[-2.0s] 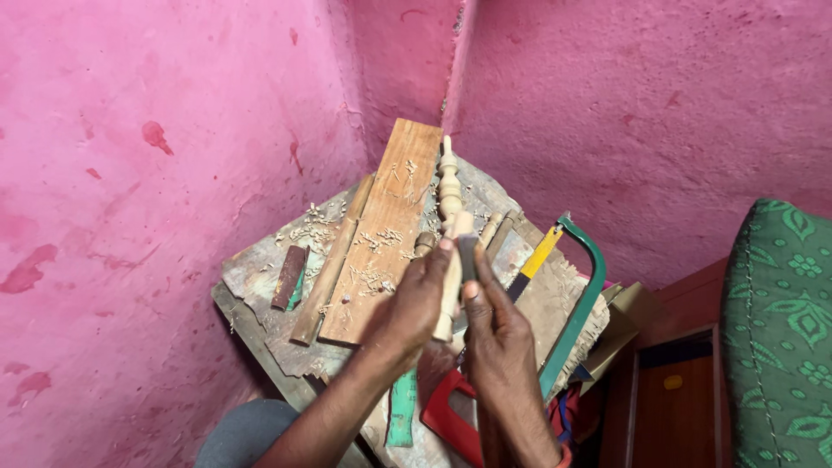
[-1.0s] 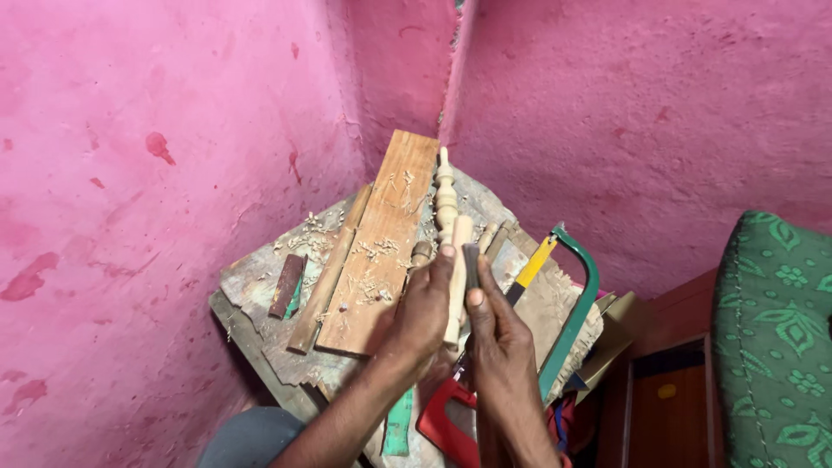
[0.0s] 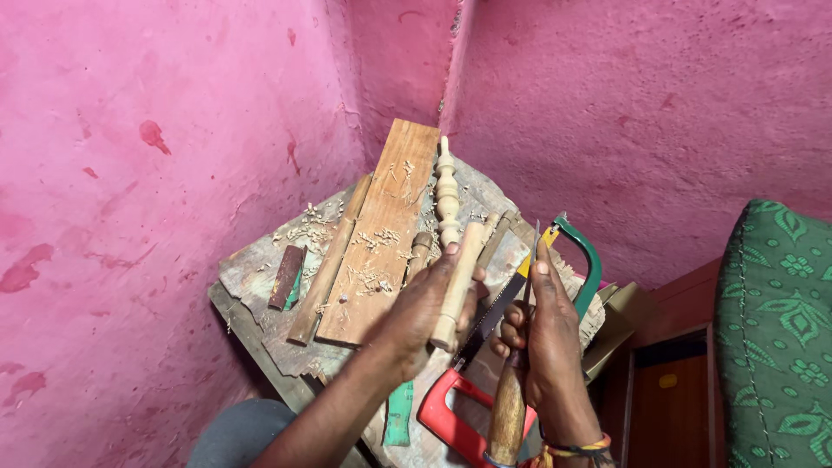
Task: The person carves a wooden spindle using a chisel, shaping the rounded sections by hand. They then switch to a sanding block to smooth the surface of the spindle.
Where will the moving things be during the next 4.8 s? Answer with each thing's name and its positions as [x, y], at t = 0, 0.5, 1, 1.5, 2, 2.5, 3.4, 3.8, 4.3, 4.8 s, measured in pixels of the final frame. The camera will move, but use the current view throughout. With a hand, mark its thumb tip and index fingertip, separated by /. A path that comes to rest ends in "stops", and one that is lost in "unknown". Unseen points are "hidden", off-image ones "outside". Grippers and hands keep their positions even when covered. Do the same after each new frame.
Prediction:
short pale wooden dowel: [459, 283] [403, 244] [409, 249] [425, 263] [433, 267] [437, 270] [438, 267] [451, 270] [454, 279] [458, 280]
wooden-handled chisel: [517, 348] [433, 363] [442, 359] [453, 355] [459, 359] [459, 359] [465, 361] [476, 344] [471, 347] [479, 344]
left hand: [447, 248]/[482, 279] [385, 214]/[421, 232] [388, 219]/[410, 236] [409, 234]/[424, 246] [423, 236]/[442, 248] [433, 248]/[450, 264] [424, 245]/[445, 255] [438, 251]/[452, 270] [441, 255]/[451, 274] [444, 259]/[455, 274]
right hand: [540, 264]/[543, 244] [417, 320]/[431, 281] [423, 329]/[437, 297] [433, 311]/[440, 274] [453, 294]/[458, 257] [470, 283]/[474, 248] [464, 287]/[475, 257] [462, 289]/[472, 258] [461, 287]/[472, 253] [465, 283]/[474, 246]

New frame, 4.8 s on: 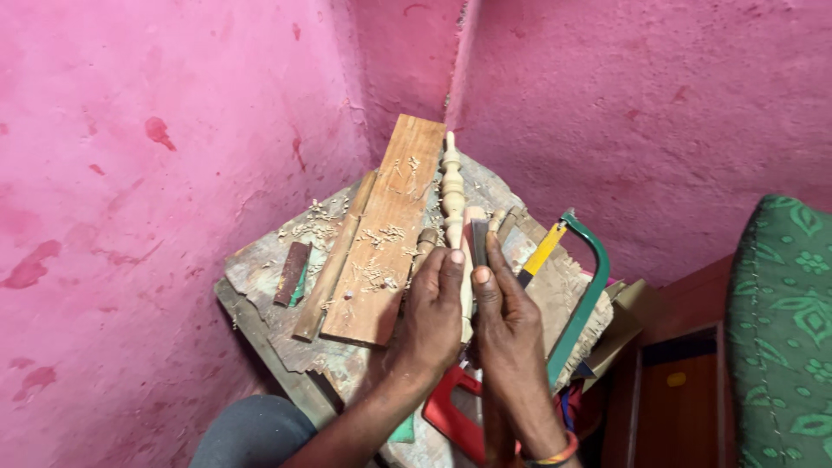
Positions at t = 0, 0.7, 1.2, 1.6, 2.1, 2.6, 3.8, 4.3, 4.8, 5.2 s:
short pale wooden dowel: [468, 276] [469, 274] [458, 275] [444, 253] [461, 270] [467, 268] [463, 270] [439, 246] [439, 244] [446, 255]
wooden-handled chisel: [489, 341] [490, 342] [479, 346] [472, 351] [483, 343] [488, 336] [483, 339] [472, 352] [464, 354] [474, 348]
left hand: [454, 254]/[465, 269] [452, 249]/[474, 270] [442, 250]/[469, 250] [431, 244]/[462, 250] [447, 256]/[465, 262] [452, 254]/[471, 264] [438, 242]/[467, 257] [416, 230]/[454, 232] [423, 238]/[457, 248] [430, 235]/[454, 254]
right hand: [475, 279]/[484, 242] [476, 285]/[480, 244] [466, 283]/[475, 249] [462, 285]/[470, 251] [472, 281]/[483, 247] [480, 279]/[488, 247] [469, 282]/[464, 246] [453, 305]/[461, 270] [459, 287]/[460, 247] [464, 299]/[474, 271]

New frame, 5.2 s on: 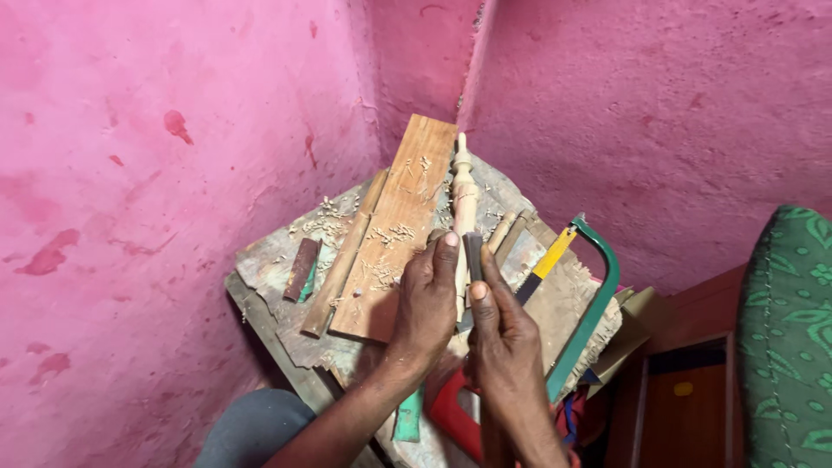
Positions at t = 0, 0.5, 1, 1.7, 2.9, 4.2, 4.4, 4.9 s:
short pale wooden dowel: [462, 257] [480, 274] [479, 277] [463, 259] [469, 267] [467, 275] stops
left hand: [447, 237]/[469, 256] [457, 250]/[477, 280] [459, 251]/[473, 274] [450, 243]/[474, 262] [451, 245]/[474, 262] [445, 248]/[437, 256] [439, 245]/[453, 256] [444, 250]/[445, 253]
right hand: [477, 302]/[487, 275] [491, 299]/[495, 276] [483, 284]/[493, 248] [474, 298]/[484, 267] [469, 297]/[480, 261] [474, 289]/[481, 252] [468, 297]/[478, 263] [476, 292]/[486, 254]

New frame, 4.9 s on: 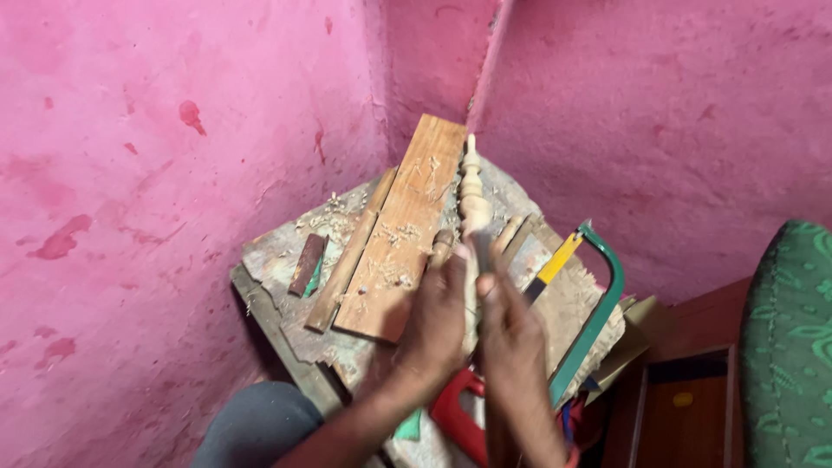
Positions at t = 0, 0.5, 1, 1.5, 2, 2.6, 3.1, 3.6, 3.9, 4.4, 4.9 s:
short pale wooden dowel: [471, 273] [476, 282] [450, 251] [444, 251] [463, 266] [482, 275] [464, 262] [467, 275] [488, 298] [493, 282] [417, 257]
wooden-handled chisel: [491, 348] [492, 361] [479, 363] [472, 361] [486, 352] [503, 344] [487, 348] [486, 353] [506, 347] [517, 350] [507, 349]
left hand: [449, 248]/[449, 251] [465, 258]/[467, 270] [436, 237]/[456, 247] [429, 232]/[452, 242] [435, 244]/[459, 258] [464, 258]/[470, 256] [447, 245]/[464, 268] [451, 251]/[471, 277] [473, 268]/[478, 292] [482, 260]/[494, 263] [405, 239]/[428, 250]
right hand: [481, 291]/[491, 252] [487, 290]/[501, 253] [467, 301]/[474, 267] [457, 305]/[467, 272] [473, 294]/[474, 257] [490, 288]/[501, 251] [480, 289]/[488, 257] [482, 288]/[486, 253] [497, 286]/[505, 253] [521, 283]/[530, 255] [497, 290]/[515, 263]

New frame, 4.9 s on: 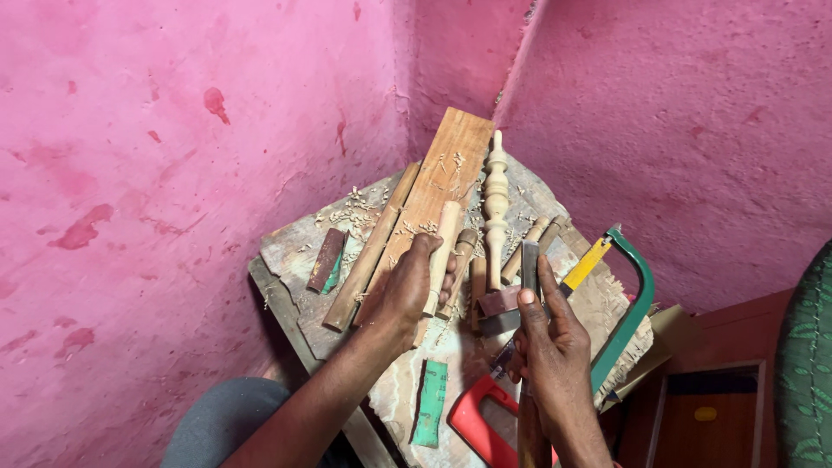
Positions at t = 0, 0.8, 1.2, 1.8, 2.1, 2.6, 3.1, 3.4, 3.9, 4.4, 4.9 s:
short pale wooden dowel: [439, 257] [434, 239] [481, 293] [462, 268] [475, 287] [456, 269] [483, 293] [484, 293] [491, 280] [509, 286] [457, 278]
wooden-handled chisel: [532, 358] [460, 368] [502, 347] [486, 374] [501, 354] [478, 379] [508, 350] [508, 353] [514, 344] [527, 343] [511, 379]
left hand: [428, 239]/[450, 250] [420, 219]/[438, 210] [466, 261]/[483, 254] [449, 246]/[471, 240] [455, 258]/[481, 254] [446, 257]/[469, 255] [466, 268]/[489, 269] [468, 270]/[490, 275] [473, 263]/[484, 261] [491, 285]/[497, 282] [457, 245]/[478, 278]
right hand: [523, 297]/[541, 268] [442, 330]/[451, 289] [496, 294]/[506, 259] [485, 311]/[498, 279] [489, 303]/[497, 265] [477, 309]/[487, 274] [499, 301]/[510, 271] [500, 297]/[510, 261] [505, 290]/[519, 260] [520, 287]/[532, 255] [508, 300]/[530, 270]

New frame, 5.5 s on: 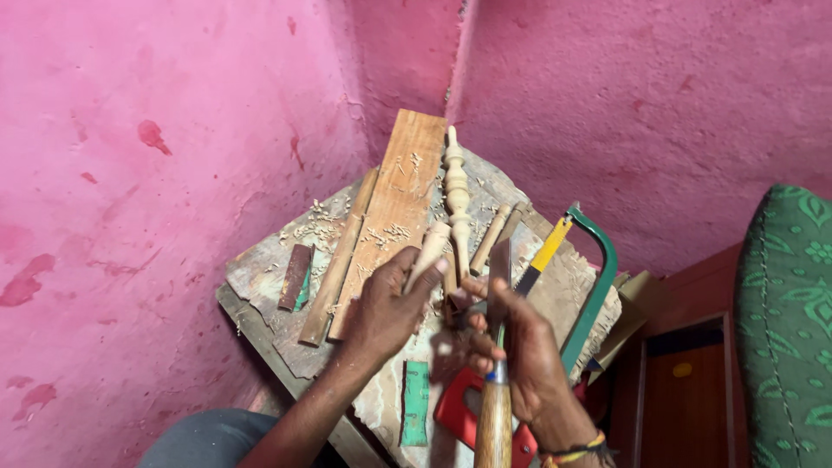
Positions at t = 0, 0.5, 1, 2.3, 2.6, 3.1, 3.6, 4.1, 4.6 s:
short pale wooden dowel: [422, 264] [437, 262] [464, 288] [459, 253] [419, 231] [435, 243] [470, 249] [482, 259] [464, 259]
wooden-handled chisel: [497, 361] [520, 356] [528, 363] [515, 356] [496, 334] [516, 341] [500, 375] [503, 411] [529, 383]
left hand: [439, 264]/[443, 276] [438, 265]/[433, 283] [476, 304]/[476, 275] [451, 222]/[454, 222] [400, 203]/[407, 203] [426, 209]/[421, 197] [474, 211]/[465, 207] [497, 218]/[480, 216] [451, 205]/[454, 215]
right hand: [505, 282]/[468, 286] [533, 278]/[490, 280] [531, 279]/[498, 293] [477, 303]/[471, 292] [481, 268]/[462, 284] [526, 274]/[493, 288] [518, 309]/[480, 320] [523, 351]/[487, 351] [535, 318]/[509, 321]

